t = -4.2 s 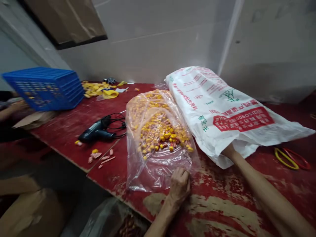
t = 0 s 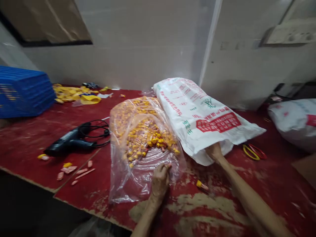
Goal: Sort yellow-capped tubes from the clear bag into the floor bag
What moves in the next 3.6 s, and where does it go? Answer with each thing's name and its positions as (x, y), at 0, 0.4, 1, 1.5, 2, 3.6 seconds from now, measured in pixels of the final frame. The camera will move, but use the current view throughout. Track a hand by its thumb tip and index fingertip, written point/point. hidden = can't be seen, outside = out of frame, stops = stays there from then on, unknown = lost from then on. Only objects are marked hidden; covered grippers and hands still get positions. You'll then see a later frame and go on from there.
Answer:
yellow-capped tube: (168, 167) (189, 186) (196, 197) (200, 200) (198, 197) (198, 197)
left hand: (167, 169)/(171, 166) (186, 189)/(187, 184) (194, 203)/(190, 195) (194, 204)/(197, 196) (147, 158)/(150, 154) (191, 201)/(195, 190)

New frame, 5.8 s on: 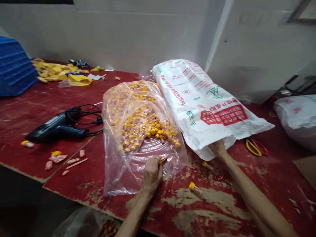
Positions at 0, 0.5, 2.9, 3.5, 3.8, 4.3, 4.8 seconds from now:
yellow-capped tube: (163, 160) (197, 190) hidden (204, 178) stops
yellow-capped tube: hidden hidden (161, 155) (163, 154) (163, 156) (194, 195) (205, 203)
left hand: (159, 163)/(162, 158) (195, 197)/(194, 187) (161, 157)/(161, 154) (164, 154)/(163, 152) (165, 156)/(162, 153) (192, 198)/(185, 187) (201, 205)/(195, 195)
right hand: (204, 139)/(203, 136) (212, 195)/(206, 180) unknown

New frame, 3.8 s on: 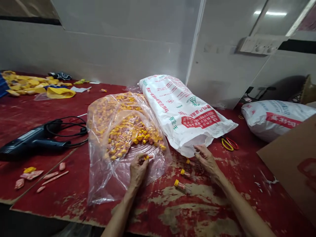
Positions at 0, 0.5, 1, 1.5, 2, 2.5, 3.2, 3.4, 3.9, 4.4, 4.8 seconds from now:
yellow-capped tube: (149, 157) (174, 183) (184, 188) (194, 178) (196, 167) stops
yellow-capped tube: hidden hidden hidden hidden hidden (155, 163) (175, 186) (178, 186) (185, 188) (195, 182) (200, 179)
left hand: (151, 157)/(148, 155) (172, 186)/(168, 180) (180, 191)/(176, 186) (177, 178)/(180, 173) (163, 149)/(165, 146) (155, 163)/(153, 159) (175, 188)/(171, 180) (175, 188)/(172, 181) (181, 190)/(180, 181) (180, 183)/(181, 170) (155, 146)/(156, 143)
right hand: (196, 153)/(193, 147) (196, 176)/(192, 169) (186, 192)/(189, 184) (193, 182)/(192, 177) (204, 154)/(200, 150) (198, 144)/(198, 143) (187, 187)/(183, 173) (193, 183)/(194, 173) (185, 191)/(184, 186) (197, 183)/(196, 178) (203, 178)/(201, 172)

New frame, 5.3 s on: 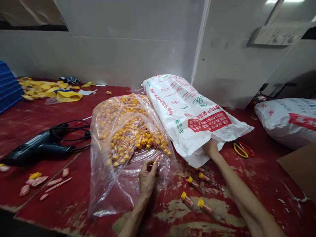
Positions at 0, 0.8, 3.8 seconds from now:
yellow-capped tube: (157, 160) (190, 208) (192, 216)
left hand: (157, 161)/(154, 162) (186, 210)/(189, 200) (151, 187)/(152, 183)
right hand: (204, 143)/(203, 143) (193, 209)/(186, 199) unknown

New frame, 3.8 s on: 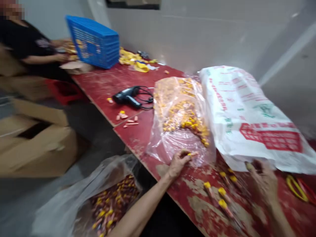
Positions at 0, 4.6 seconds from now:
left hand: (194, 156)/(193, 155) (232, 220)/(230, 214)

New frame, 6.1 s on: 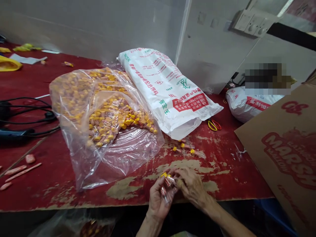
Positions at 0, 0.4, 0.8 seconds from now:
left hand: (166, 176)/(167, 168) (165, 179)/(168, 176) (165, 177)/(170, 174)
right hand: (182, 171)/(179, 170) (195, 158)/(194, 157) (197, 167)/(196, 172)

